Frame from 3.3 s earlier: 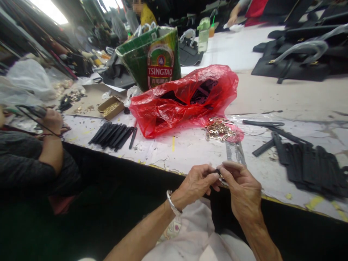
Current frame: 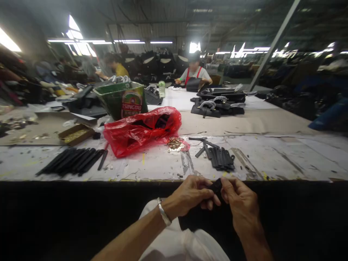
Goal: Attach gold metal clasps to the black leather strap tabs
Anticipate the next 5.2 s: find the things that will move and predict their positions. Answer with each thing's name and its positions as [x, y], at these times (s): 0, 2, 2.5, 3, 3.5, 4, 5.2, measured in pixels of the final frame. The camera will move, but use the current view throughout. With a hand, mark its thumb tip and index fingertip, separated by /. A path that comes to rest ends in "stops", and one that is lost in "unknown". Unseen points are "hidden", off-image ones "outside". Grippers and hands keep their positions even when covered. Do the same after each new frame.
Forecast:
black leather strap tab: [216, 186] hidden [109, 148] [70, 146] [74, 147] hidden hidden
black leather strap tab: [198, 138] [198, 138] [198, 138] [198, 138] [198, 137] [199, 137] [178, 176]

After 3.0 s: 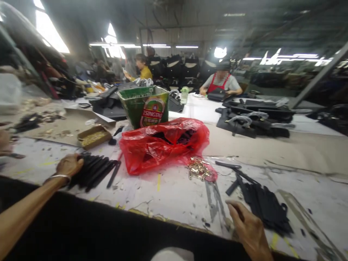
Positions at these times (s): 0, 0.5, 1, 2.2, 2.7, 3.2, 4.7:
black leather strap tab: [228, 165] [228, 166] [229, 165] [215, 255] [209, 260] outside outside
left hand: [82, 157]/[85, 159] [90, 159]/[88, 156] [145, 184]/[147, 177] outside/[225, 258] outside [188, 248]/[192, 246] [185, 245]/[191, 241]
right hand: [229, 207]/[226, 206] [238, 168]/[236, 166] [234, 165]/[236, 168] [224, 225]/[217, 222] [216, 226]/[212, 223] [210, 186]/[206, 186] [196, 239]/[193, 239]

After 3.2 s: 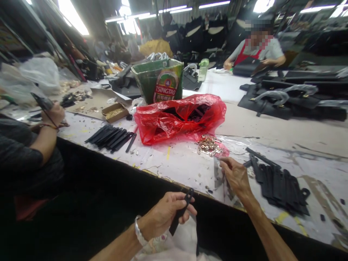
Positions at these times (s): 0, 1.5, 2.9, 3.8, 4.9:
black leather strap tab: [182, 211] [177, 212] [192, 202] [190, 204] [178, 232]
gold metal clasp: hidden hidden hidden [196, 203] [197, 210]
left hand: [191, 201]/[195, 201] [187, 195]/[193, 195] [186, 204]/[195, 191] [191, 205]/[198, 195] [200, 215]/[198, 216]
right hand: [220, 161]/[217, 161] [198, 193]/[196, 195] [192, 196]/[192, 193] [198, 198]/[196, 199] [198, 200]/[199, 205]

